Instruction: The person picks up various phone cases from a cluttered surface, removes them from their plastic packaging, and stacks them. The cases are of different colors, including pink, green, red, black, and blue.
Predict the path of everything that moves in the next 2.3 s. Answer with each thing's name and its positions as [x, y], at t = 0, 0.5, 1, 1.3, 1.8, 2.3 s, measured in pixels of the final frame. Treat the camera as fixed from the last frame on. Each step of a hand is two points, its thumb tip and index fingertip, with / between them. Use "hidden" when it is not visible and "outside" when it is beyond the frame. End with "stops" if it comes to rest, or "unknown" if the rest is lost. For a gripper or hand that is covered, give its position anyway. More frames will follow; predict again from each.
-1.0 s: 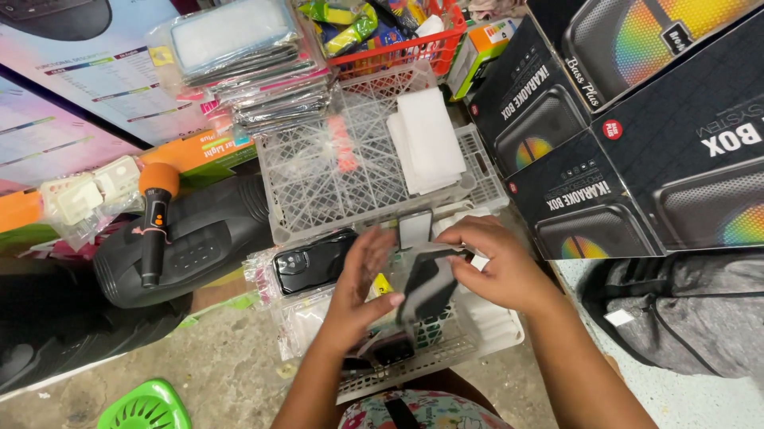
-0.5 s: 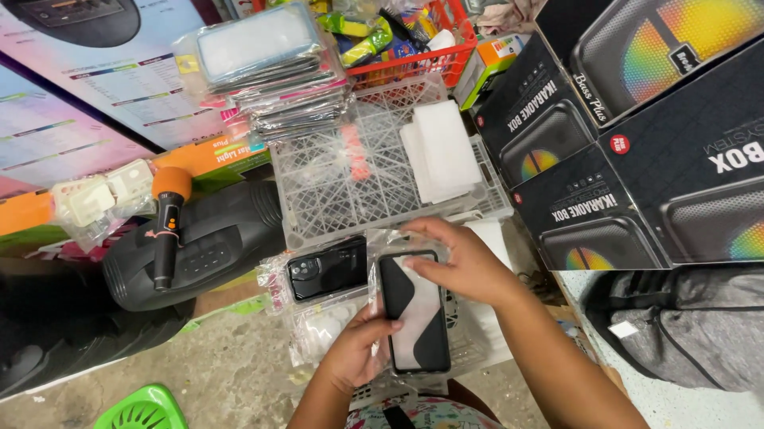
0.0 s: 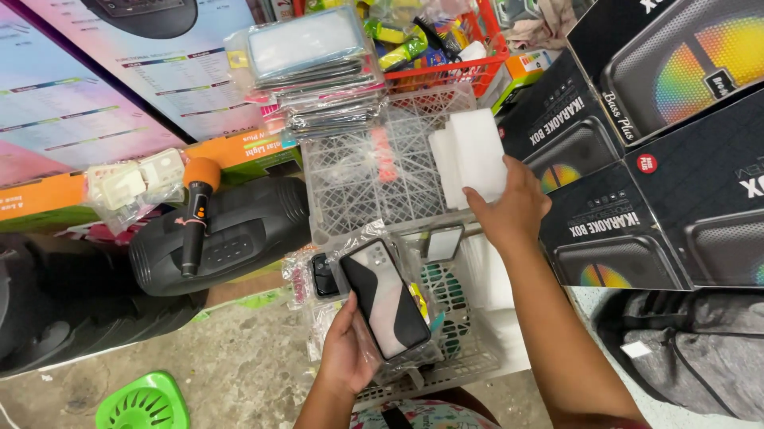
black and grey phone case: [384, 299] [370, 285] [396, 302] [395, 318] [403, 316] [430, 309]
clear plastic sleeve: [377, 291] [362, 278] [382, 288] [381, 301] [385, 307] [358, 301]
white foam sheet: [479, 155] [445, 201] [395, 302] [395, 321] [403, 320] [432, 314]
white foam sheet: hidden [422, 184] [404, 158] stops
left hand: [352, 293]/[380, 279] [341, 291]/[365, 269] [369, 308]/[385, 283] [391, 323]/[385, 296] [400, 332]/[401, 308] [388, 328]/[387, 292]
right hand: [465, 194]/[506, 157] [448, 255]/[477, 205] [413, 361]/[424, 314] [429, 363]/[428, 330] [445, 344]/[455, 334] [478, 327]/[479, 319]

